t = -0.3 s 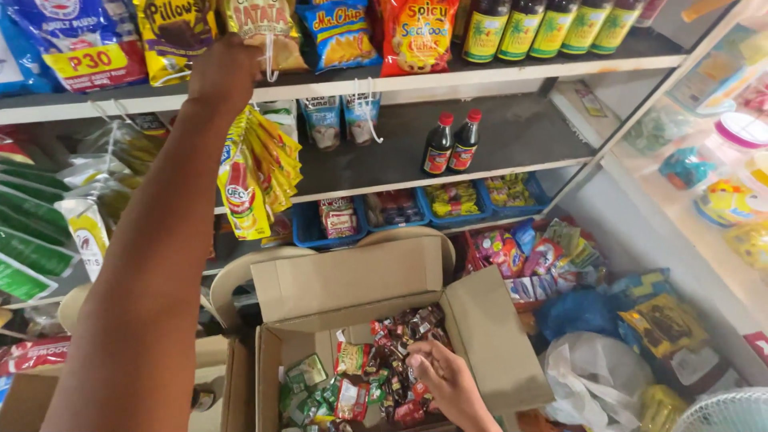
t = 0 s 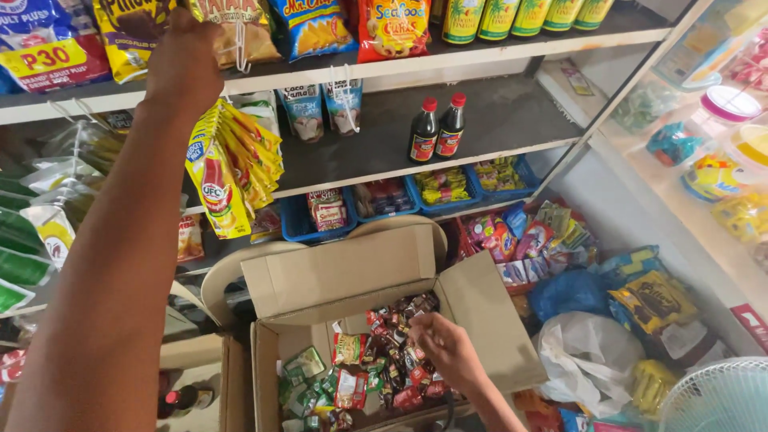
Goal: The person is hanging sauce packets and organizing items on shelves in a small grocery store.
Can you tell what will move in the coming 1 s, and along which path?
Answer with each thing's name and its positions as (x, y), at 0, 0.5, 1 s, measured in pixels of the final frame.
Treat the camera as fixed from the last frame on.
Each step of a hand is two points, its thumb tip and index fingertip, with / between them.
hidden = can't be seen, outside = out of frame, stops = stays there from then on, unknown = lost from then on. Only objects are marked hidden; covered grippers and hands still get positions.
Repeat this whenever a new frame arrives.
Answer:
white wire hanging hook: (240, 46) (182, 79) (182, 79)
left hand: (211, 62)/(220, 35) (256, 126)/(271, 112) (417, 160)/(383, 125)
right hand: (415, 334)/(412, 331) (461, 236)/(462, 227) (439, 141)/(464, 117)

